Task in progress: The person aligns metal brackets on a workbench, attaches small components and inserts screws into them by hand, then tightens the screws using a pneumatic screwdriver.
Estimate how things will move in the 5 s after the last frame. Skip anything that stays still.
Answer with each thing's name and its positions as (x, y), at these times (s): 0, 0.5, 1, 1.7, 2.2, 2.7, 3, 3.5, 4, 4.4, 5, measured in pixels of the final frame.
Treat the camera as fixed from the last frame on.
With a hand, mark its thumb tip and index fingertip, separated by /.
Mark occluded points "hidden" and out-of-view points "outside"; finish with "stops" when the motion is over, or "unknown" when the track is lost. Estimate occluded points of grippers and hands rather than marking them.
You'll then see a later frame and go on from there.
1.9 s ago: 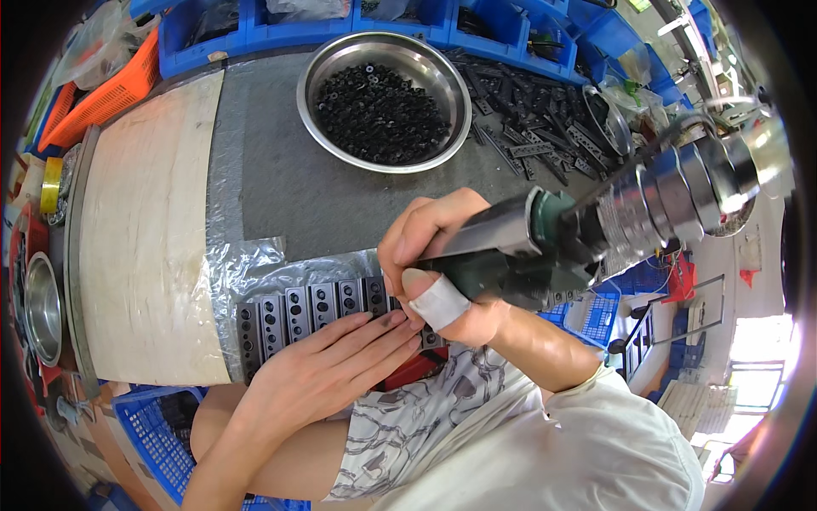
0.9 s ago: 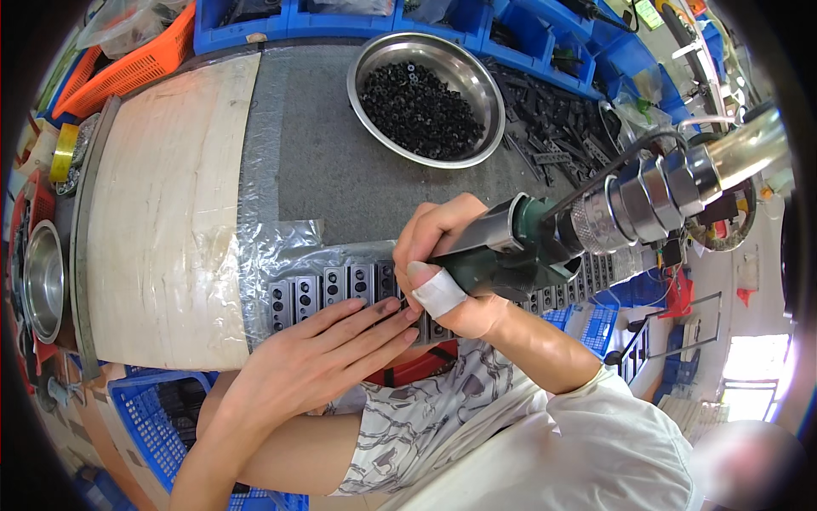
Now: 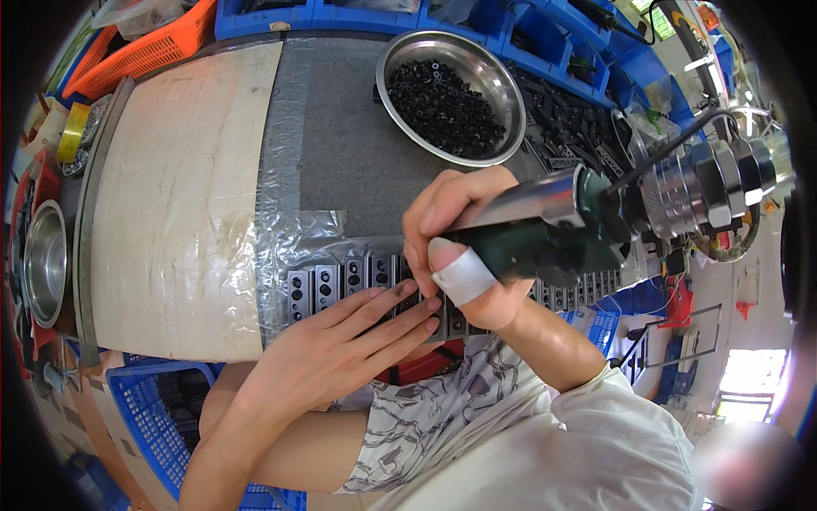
green pneumatic screwdriver: (564, 224) (543, 226) (514, 218) (435, 208) (390, 213) (334, 210) (318, 218) (658, 290) (683, 279) (671, 275) (675, 286)
left hand: (379, 355)/(424, 326) (379, 353)/(425, 321) (376, 355)/(421, 321) (391, 353)/(419, 320) (402, 349)/(404, 325) (381, 342)/(413, 321) (380, 340)/(406, 314) (359, 377)/(362, 330) (591, 325)/(610, 300) (584, 306)/(599, 292) (584, 306)/(593, 295)
right hand: (424, 251)/(433, 206) (408, 262)/(418, 217) (375, 258)/(388, 217) (326, 257)/(330, 234) (287, 272)/(293, 266) (251, 272)/(254, 284) (249, 295)/(243, 271) (618, 279)/(627, 268) (657, 265)/(662, 263) (641, 263)/(646, 254) (643, 275)/(644, 270)

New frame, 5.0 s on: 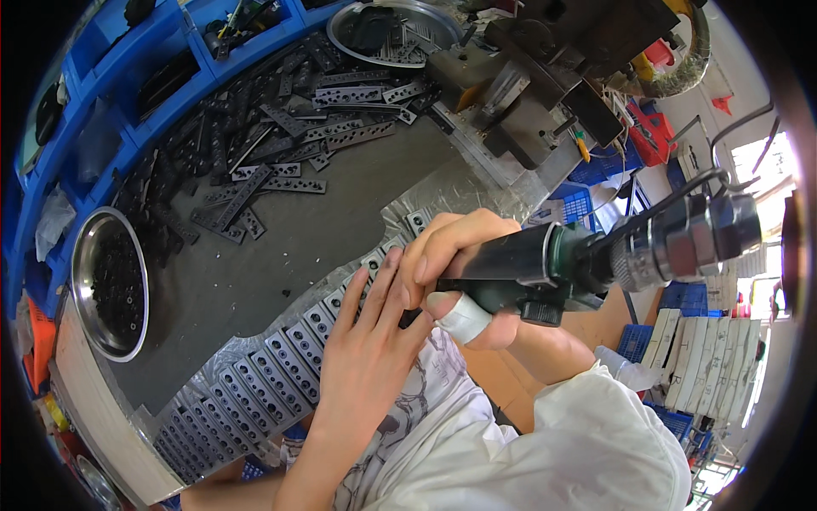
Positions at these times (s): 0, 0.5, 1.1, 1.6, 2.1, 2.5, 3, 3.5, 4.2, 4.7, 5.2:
green pneumatic screwdriver: (543, 267) (525, 270) (482, 271) (531, 247) (532, 277) (497, 294) (500, 271) (518, 274) (576, 293) (534, 305) (485, 287)
left hand: (416, 330)/(428, 304) (406, 342)/(418, 316) (391, 345)/(406, 317) (397, 303)/(384, 289) (406, 327)/(388, 294) (407, 321)/(383, 270) (411, 319)/(387, 286) (407, 318)/(387, 308) (403, 319)/(394, 310) (411, 330)/(390, 308) (411, 326)/(380, 264)
right hand: (420, 308)/(423, 291) (401, 309)/(425, 302) (377, 315)/(376, 294) (404, 278)/(418, 266) (408, 314)/(420, 295) (391, 329)/(391, 312) (395, 313)/(400, 299) (399, 314)/(404, 305) (423, 348)/(429, 318) (399, 352)/(414, 316) (372, 334)/(383, 316)

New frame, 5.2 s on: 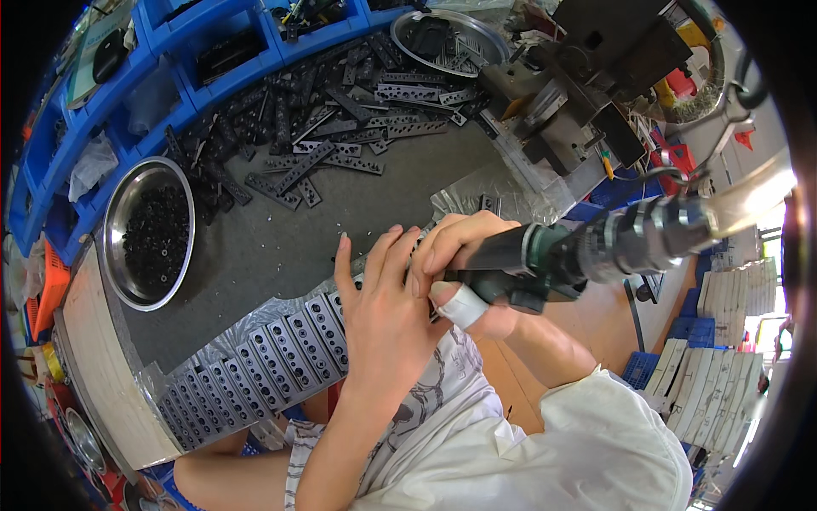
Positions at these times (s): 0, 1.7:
green pneumatic screwdriver: (526, 261) (509, 286)
left hand: (445, 307)/(425, 244) (380, 330)/(362, 310)
right hand: (423, 296)/(434, 281) (384, 318)/(396, 305)

